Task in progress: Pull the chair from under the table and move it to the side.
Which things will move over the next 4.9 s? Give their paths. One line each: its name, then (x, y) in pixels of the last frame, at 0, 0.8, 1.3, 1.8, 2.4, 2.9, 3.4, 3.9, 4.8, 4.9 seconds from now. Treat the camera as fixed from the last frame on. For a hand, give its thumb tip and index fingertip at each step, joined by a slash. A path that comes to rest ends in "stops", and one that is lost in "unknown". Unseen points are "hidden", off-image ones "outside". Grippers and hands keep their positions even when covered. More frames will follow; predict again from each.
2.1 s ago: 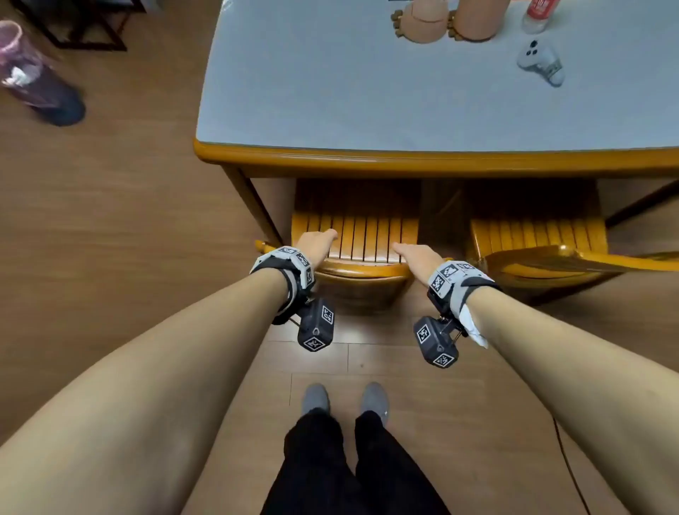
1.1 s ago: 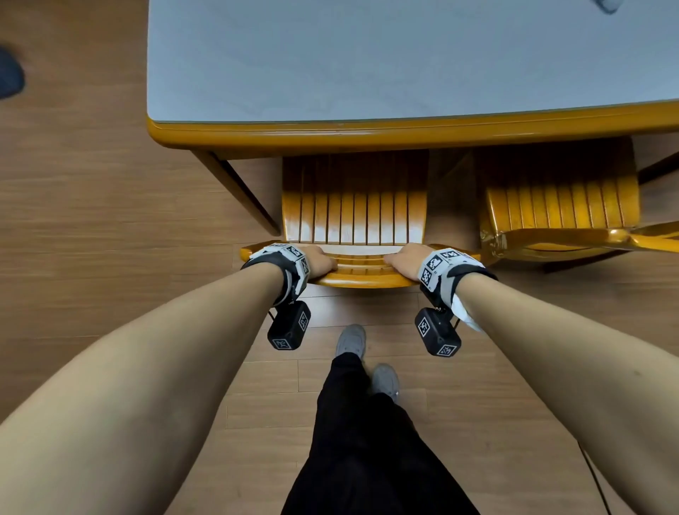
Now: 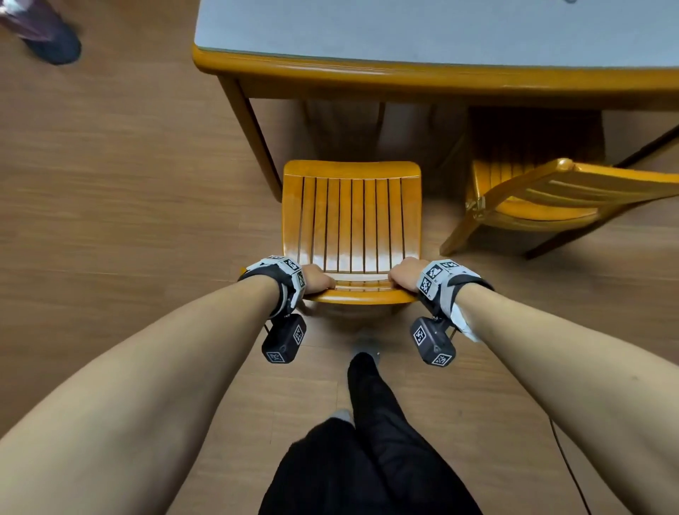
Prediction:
slatted wooden chair: (352, 244) (350, 309) (351, 294) stops
slatted wooden chair: (546, 189) (546, 189) (546, 189) (546, 189) (546, 189) (545, 192) (541, 195) (556, 209) (570, 316) (573, 319)
left hand: (333, 284)/(321, 290) (328, 409)/(318, 414) (467, 303)/(448, 302) outside outside (653, 164)/(623, 178) (645, 174)/(619, 183) outside/(668, 219) outside outside
right hand: (402, 283)/(402, 284) (388, 397)/(397, 415) (585, 313)/(607, 344) outside outside outside (675, 174)/outside outside outside outside

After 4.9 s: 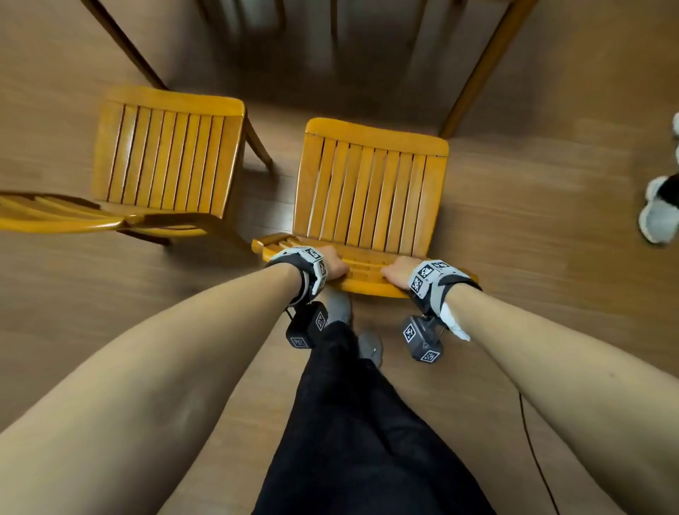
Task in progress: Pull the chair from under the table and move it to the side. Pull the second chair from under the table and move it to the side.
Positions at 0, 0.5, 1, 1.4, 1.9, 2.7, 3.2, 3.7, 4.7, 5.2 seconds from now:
slatted wooden chair: (368, 212) (381, 203) (381, 203) (381, 203) (381, 203) hidden hidden hidden hidden hidden
left hand: (349, 269)/(336, 276) (172, 187)/(189, 195) outside outside outside outside outside outside outside outside
right hand: (382, 273)/(392, 287) (287, 138)/(282, 155) outside outside outside outside outside outside outside outside

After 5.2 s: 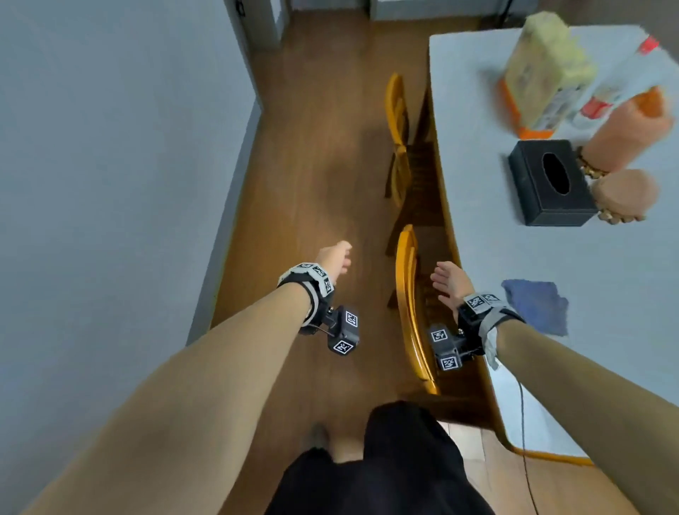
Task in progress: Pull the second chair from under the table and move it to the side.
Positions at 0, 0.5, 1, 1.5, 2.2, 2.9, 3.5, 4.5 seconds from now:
slatted wooden chair: (430, 319) (430, 319) (430, 319) (423, 300) (408, 286) (349, 288) (316, 305) (292, 329)
left hand: (349, 246)/(354, 253) (427, 245)/(424, 255) (438, 270)/(427, 279) (413, 285)/(404, 287) (384, 270)/(376, 269) (310, 283)/(309, 281) (264, 302)/(262, 301) (253, 322)/(245, 324)
right hand: (438, 262)/(433, 268) (455, 290)/(447, 296) (446, 313)/(433, 313) (421, 310)/(411, 318) (386, 297)/(381, 310) (316, 316)/(314, 330) (271, 336)/(275, 347) (270, 354)/(265, 361)

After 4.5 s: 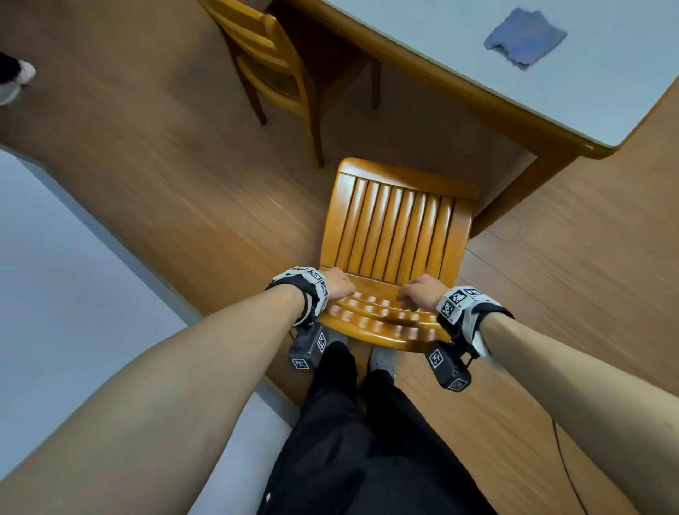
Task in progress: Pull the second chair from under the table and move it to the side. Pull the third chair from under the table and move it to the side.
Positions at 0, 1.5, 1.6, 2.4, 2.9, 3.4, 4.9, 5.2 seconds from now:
slatted wooden chair: (393, 253) (425, 309) (433, 320) (553, 358) (581, 366) (470, 280) stops
left hand: (353, 290)/(346, 302) (405, 363)/(391, 364) (421, 378)/(406, 379) (598, 428)/(565, 421) (612, 431)/(610, 448) (472, 452)/(463, 445) (135, 37)/(147, 54) outside

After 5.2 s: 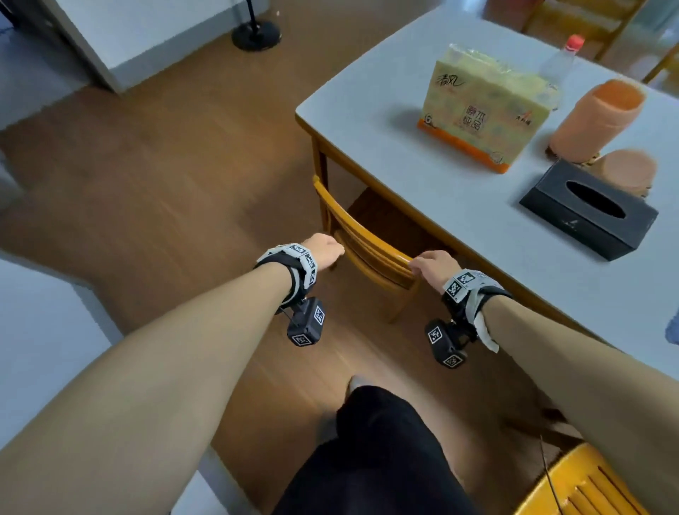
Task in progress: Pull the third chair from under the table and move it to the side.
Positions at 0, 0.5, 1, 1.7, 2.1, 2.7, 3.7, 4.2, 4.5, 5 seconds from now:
slatted wooden chair: (373, 242) (361, 269) (370, 282) (381, 274) (378, 282) (330, 305) (246, 255) (238, 233) stops
left hand: (344, 250)/(344, 259) (360, 210)/(359, 219) (354, 219)/(347, 228) (344, 206)/(334, 210) (313, 209)/(311, 212) (246, 191)/(246, 193) (205, 111)/(210, 109) (205, 87)/(215, 89) (200, 83)/(213, 83) (201, 82)/(204, 100)
right hand: (411, 263)/(410, 269) (386, 238)/(386, 244) (384, 233)/(383, 250) (374, 225)/(374, 248) (338, 238)/(333, 256) (232, 232)/(223, 243) (170, 122)/(167, 131) (168, 88)/(168, 90) (167, 86)/(167, 85) (165, 87)/(166, 101)

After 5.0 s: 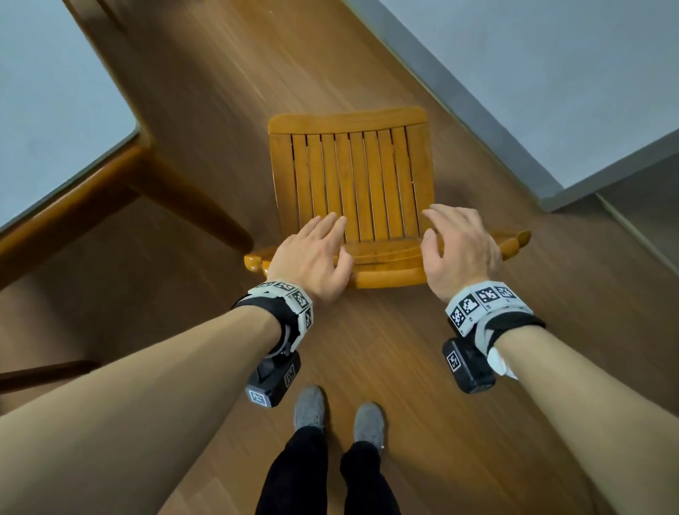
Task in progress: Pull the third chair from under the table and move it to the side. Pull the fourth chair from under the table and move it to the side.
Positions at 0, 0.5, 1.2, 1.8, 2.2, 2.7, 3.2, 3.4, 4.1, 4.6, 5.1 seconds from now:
slatted wooden chair: (358, 200) (357, 152) (333, 23) outside outside outside outside outside (406, 62) (406, 62) hidden
left hand: (347, 245)/(345, 213) (329, 180)/(327, 137) (304, 30)/(270, 64) outside outside outside outside outside outside outside outside
right hand: (429, 229)/(427, 212) (420, 163)/(430, 144) (337, 58)/(365, 105) outside outside outside outside outside outside outside outside

